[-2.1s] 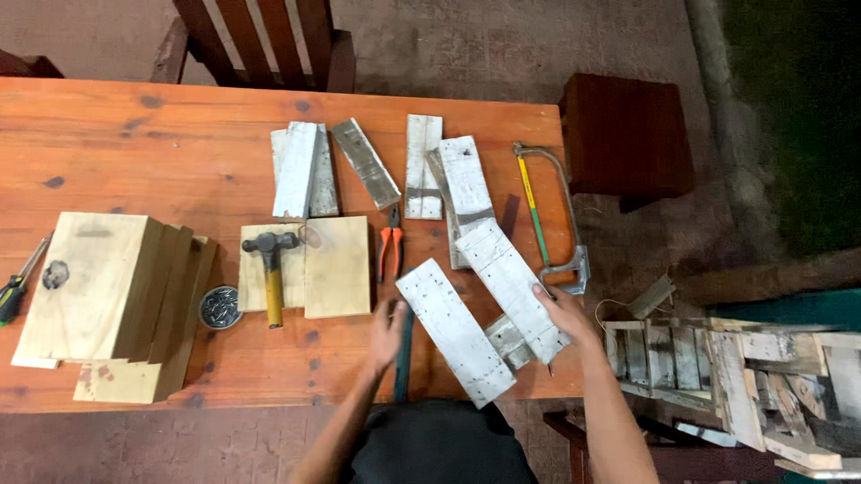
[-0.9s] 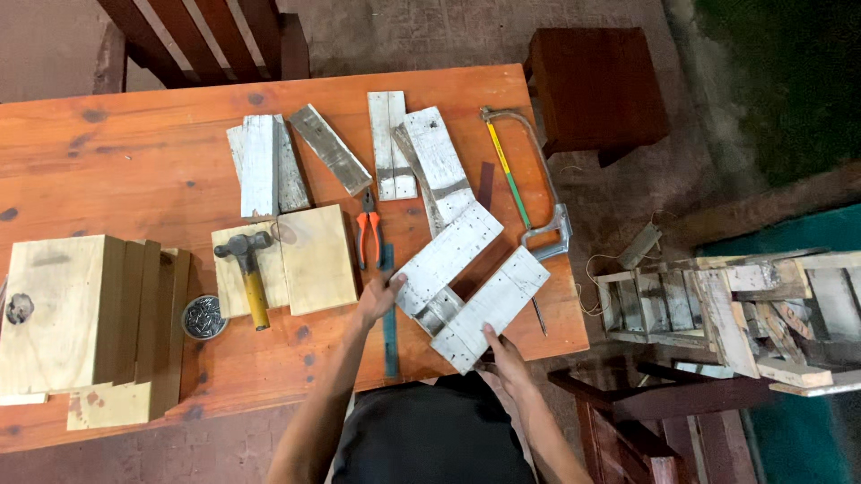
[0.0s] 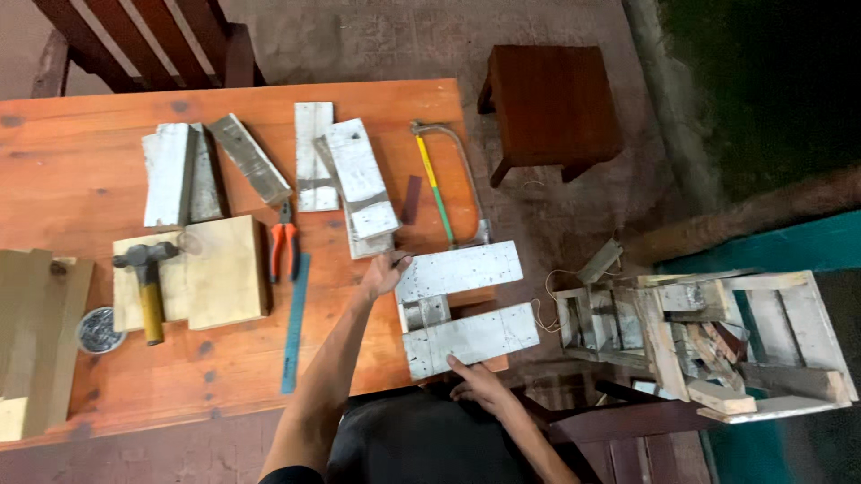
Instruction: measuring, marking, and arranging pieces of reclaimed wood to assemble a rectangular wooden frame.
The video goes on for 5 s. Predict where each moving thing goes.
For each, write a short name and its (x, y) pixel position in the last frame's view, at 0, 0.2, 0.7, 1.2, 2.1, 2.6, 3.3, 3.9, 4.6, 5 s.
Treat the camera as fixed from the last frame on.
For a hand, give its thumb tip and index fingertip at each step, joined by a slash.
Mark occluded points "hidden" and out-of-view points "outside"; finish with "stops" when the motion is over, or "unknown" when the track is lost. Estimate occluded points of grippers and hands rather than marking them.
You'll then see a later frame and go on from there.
U-shaped white plank frame: (464, 305) (461, 305) (459, 303) (458, 301) (459, 307) (450, 313) (421, 321) (421, 321) (401, 319) (414, 315)
hacksaw with yellow-green blade: (451, 188) (451, 188) (451, 188) (453, 184) (494, 184) (464, 182) (440, 177) stops
pale rectangular wood block: (223, 272) (223, 272) (223, 272) (223, 272) (223, 272) (223, 272) (223, 272) (237, 277) (461, 278) (514, 293)
left hand: (409, 256)/(398, 269) (413, 259)/(419, 257) (427, 270)/(408, 245) (424, 273)/(392, 250) (451, 298)/(401, 246) (420, 308)/(397, 256) (249, 300)/(237, 301) (214, 312)/(211, 312) (373, 289)/(345, 248) (403, 307)/(396, 256)
right hand: (447, 356)/(449, 375) (447, 352)/(446, 380) (455, 340)/(464, 364) (473, 231)/(489, 229) (525, 209)/(535, 194) (492, 208)/(495, 205) (421, 229)/(423, 226) (223, 289)/(264, 286) (487, 316)/(508, 307) (547, 319)/(551, 314)

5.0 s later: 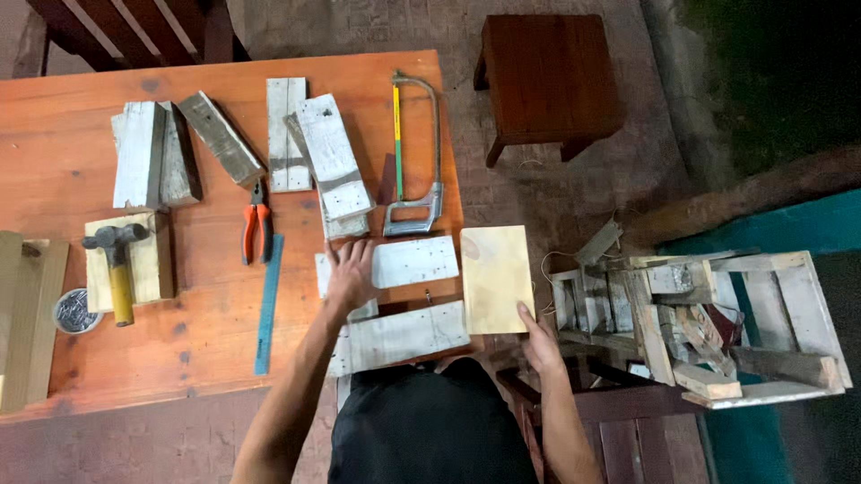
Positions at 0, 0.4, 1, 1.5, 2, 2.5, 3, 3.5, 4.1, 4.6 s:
U-shaped white plank frame: (394, 301) (403, 307) (425, 299) (409, 296) (360, 289) (335, 286) (327, 295) (264, 315) (297, 306) (405, 299)
pale rectangular wood block: (496, 280) (484, 289) (475, 290) (474, 284) (474, 290) (474, 290) (474, 290) (474, 290) (474, 290) (468, 284)
thin dark pencil: (428, 296) (428, 296) hidden hidden hidden hidden (420, 324) (331, 293) (299, 289) (272, 284)
left hand: (380, 292)/(373, 241) (396, 303)/(381, 244) (422, 295)/(408, 240) (402, 293)/(380, 238) (340, 295)/(310, 243) (314, 293)/(286, 239) (305, 298)/(276, 243) (239, 320)/(197, 274) (248, 309)/(212, 254) (385, 292)/(370, 239)
right hand: (526, 307)/(533, 302) (514, 307)/(531, 317) (500, 305)/(507, 322) (487, 294)/(503, 282) (436, 305)/(441, 309) (438, 338)/(442, 343) (417, 336)/(435, 335) (327, 307)/(332, 299) (319, 288)/(300, 306) (485, 295)/(515, 299)

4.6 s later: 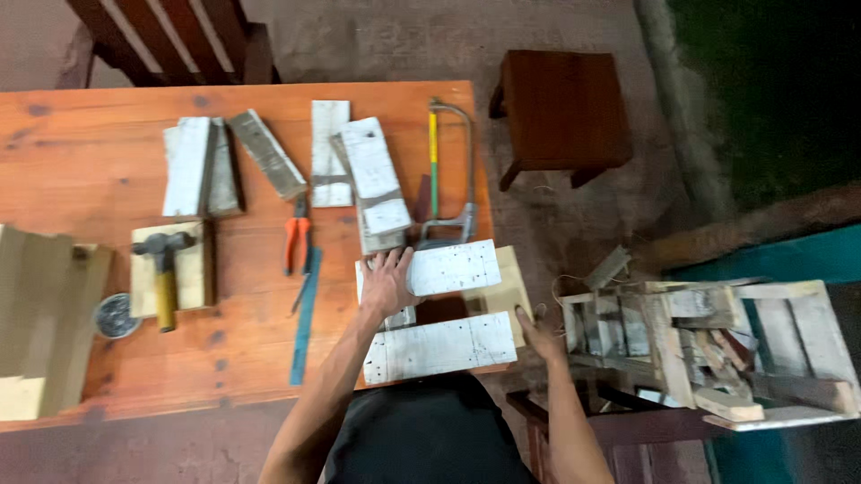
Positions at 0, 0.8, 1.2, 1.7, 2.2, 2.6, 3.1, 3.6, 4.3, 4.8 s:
U-shaped white plank frame: (435, 309) (473, 305) (473, 305) (471, 304) (459, 307) (435, 307) stops
narrow white plank: (187, 165) (187, 165) (187, 165) (187, 165) (187, 165) (187, 165) (180, 165) (173, 154) (389, 264) (523, 296)
left hand: (423, 301)/(410, 250) (461, 299)/(452, 247) (461, 301)/(454, 247) (458, 295)/(451, 245) (438, 296)/(418, 244) (252, 275)/(247, 267) (191, 208)/(162, 191) (185, 189)/(173, 207) (353, 309)/(351, 283) (437, 302)/(434, 250)
right hand: (515, 308)/(541, 313) (535, 319)/(528, 320) (549, 314)/(544, 321) (533, 323)/(528, 333) (510, 318)/(521, 340) (414, 306)/(422, 308) (263, 323)/(275, 337) (278, 317)/(288, 328) (386, 290)/(399, 278) (535, 316)/(538, 313)

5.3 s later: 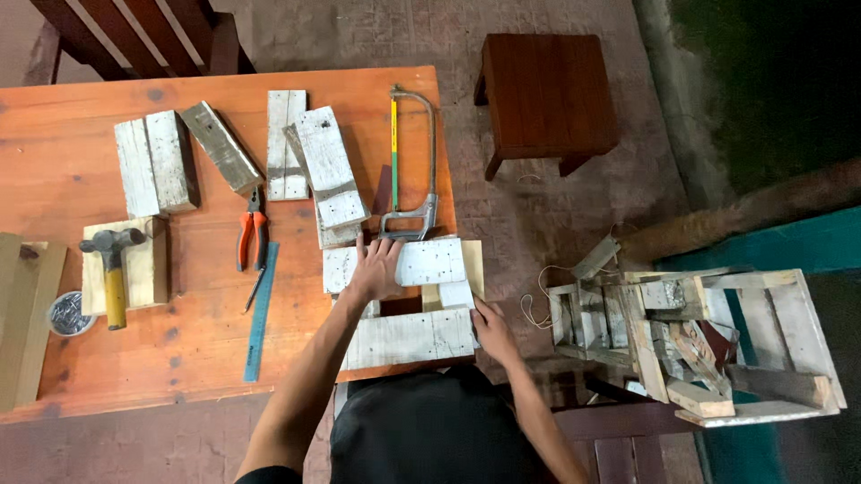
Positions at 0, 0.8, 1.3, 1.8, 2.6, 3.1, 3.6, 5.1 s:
U-shaped white plank frame: (401, 302) (423, 299) (427, 295) (424, 299) (412, 294) (409, 296) (408, 297) (407, 306)
white plank with dark stripe: (330, 168) (330, 168) (330, 168) (330, 168) (330, 168) (330, 168) (330, 168) (326, 304)
left hand: (401, 295)/(404, 244) (428, 288)/(430, 237) (433, 290)/(433, 229) (366, 276)/(364, 287) (373, 286)/(363, 281) (363, 291)/(353, 284) (351, 280)/(344, 281) (316, 354)/(309, 352)
right hand: (473, 312)/(474, 299) (475, 312)/(495, 310) (483, 311)/(500, 321) (488, 304)/(476, 313) (431, 291)/(474, 286) (439, 284)/(479, 274) (434, 290)/(451, 258) (437, 292)/(450, 261)

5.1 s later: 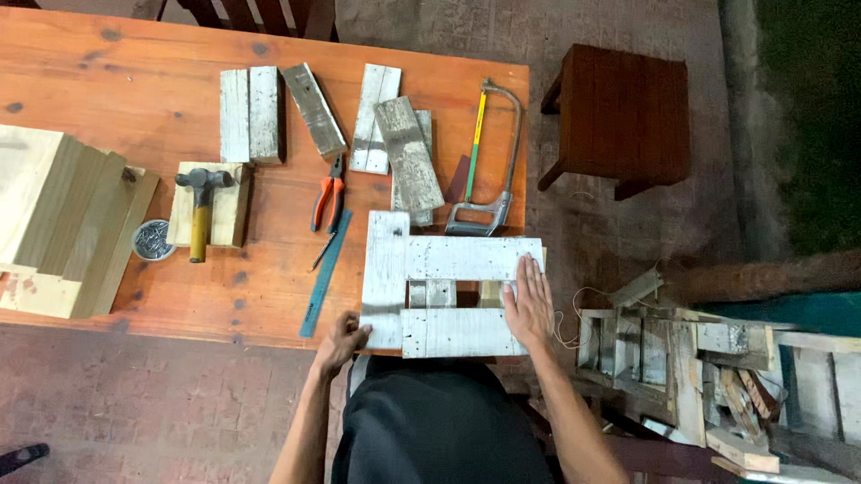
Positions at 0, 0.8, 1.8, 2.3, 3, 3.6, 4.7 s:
U-shaped white plank frame: (470, 296) (470, 294) (476, 296) (483, 295) (476, 295) (471, 291) (484, 286)
white plank with dark stripe: (385, 280) (388, 299) (396, 291) (409, 292) (412, 290) stops
left hand: (369, 325)/(361, 322) (414, 286)/(409, 285) (422, 285)/(377, 272) (436, 287)/(417, 278) (460, 295)/(400, 262) (451, 292)/(418, 238) (435, 271)/(394, 246)
right hand: (503, 288)/(519, 260) (514, 279)/(546, 259) (515, 292)/(533, 295) (540, 284)/(543, 292) (506, 290)/(549, 288) (505, 295)/(553, 258) (527, 284)/(558, 269)

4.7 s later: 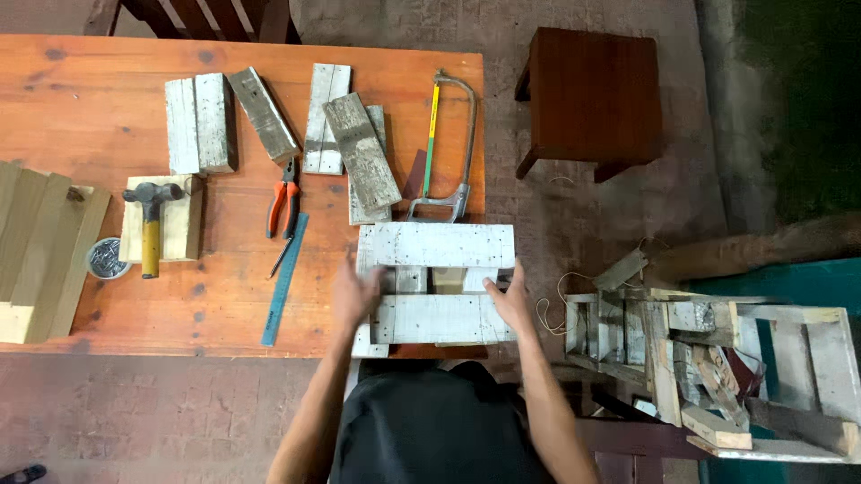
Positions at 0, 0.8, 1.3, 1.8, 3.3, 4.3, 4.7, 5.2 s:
white plank with dark stripe: (374, 292) (388, 291) (389, 291) (400, 294) (410, 292) stops
left hand: (390, 271)/(350, 248) (395, 281)/(385, 279) (392, 283)/(384, 266) (404, 286)/(394, 267) (402, 283)/(381, 266) (399, 268)/(389, 258) (399, 269)/(394, 262) (397, 268)/(395, 261)
right hand: (484, 278)/(518, 260) (508, 273)/(527, 260) (518, 270)/(522, 268) (503, 279)/(506, 272) (470, 280)/(498, 281) (519, 290)/(505, 287) (513, 281)/(496, 281) (445, 283)/(476, 297)

